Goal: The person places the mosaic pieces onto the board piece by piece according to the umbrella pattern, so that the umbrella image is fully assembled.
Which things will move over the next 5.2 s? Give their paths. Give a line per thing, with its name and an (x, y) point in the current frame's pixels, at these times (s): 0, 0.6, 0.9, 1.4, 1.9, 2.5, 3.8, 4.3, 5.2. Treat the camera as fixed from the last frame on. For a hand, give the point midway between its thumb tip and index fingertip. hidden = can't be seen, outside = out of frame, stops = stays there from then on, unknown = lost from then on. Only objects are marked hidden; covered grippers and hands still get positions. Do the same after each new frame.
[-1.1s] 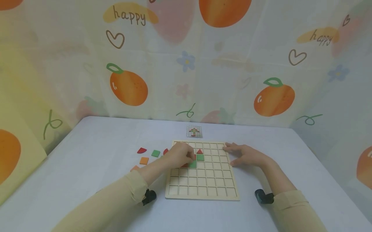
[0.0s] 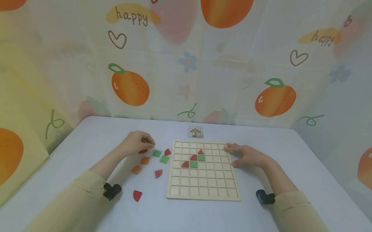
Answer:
orange square tile: (145, 160) (145, 160) (145, 160) (146, 161) (145, 160) (154, 156) (196, 161) (202, 164) (202, 165)
left hand: (151, 145) (144, 156) (144, 158) (143, 159) (143, 158) (152, 154) (194, 158) (200, 160) (200, 161)

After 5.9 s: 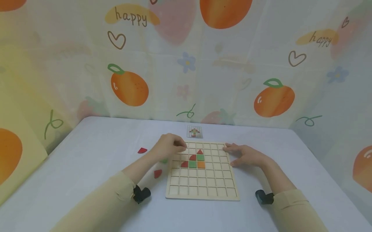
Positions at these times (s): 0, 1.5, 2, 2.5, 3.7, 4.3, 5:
green square tile: (156, 153) (156, 153) (157, 153) (155, 153) (185, 155) (202, 161) (208, 165)
left hand: (183, 148) (143, 146) (154, 150) (153, 152) (185, 153) (201, 159) (207, 162)

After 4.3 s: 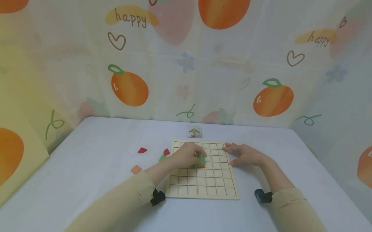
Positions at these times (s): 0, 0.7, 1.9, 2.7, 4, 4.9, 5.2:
green square tile: (202, 160) (208, 164) stops
left hand: (200, 159) (206, 161) (208, 161) (208, 162) (155, 138) (141, 150) (141, 150)

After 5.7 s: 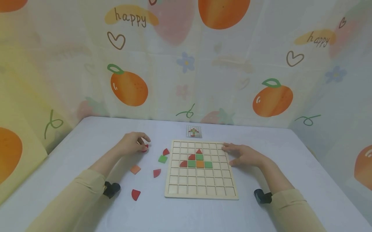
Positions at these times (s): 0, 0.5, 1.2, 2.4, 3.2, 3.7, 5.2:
red quarter-circle tile: (145, 148) (167, 146) (198, 149) (208, 158) stops
left hand: (145, 146) (166, 143) (196, 147) (204, 155) (189, 139) (162, 140) (165, 151)

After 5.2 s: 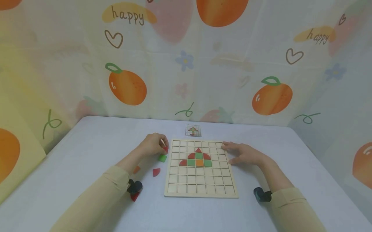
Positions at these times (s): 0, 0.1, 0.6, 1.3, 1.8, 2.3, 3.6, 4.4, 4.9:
red quarter-circle tile: (166, 150) (166, 149) (166, 146) (192, 141) (210, 152) (217, 163) stops
left hand: (164, 150) (164, 150) (165, 144) (190, 142) (208, 151) (214, 161) (207, 147) (167, 143) (159, 153)

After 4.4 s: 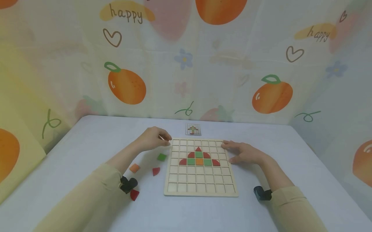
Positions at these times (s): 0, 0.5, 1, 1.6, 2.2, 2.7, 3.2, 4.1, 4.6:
bright green square tile: (162, 157) (162, 157) (162, 157) (162, 156) (161, 155) (168, 150) (184, 155) (200, 170) (200, 170)
left hand: (167, 142) (159, 152) (159, 155) (158, 156) (158, 154) (165, 149) (180, 153) (197, 166) (196, 167)

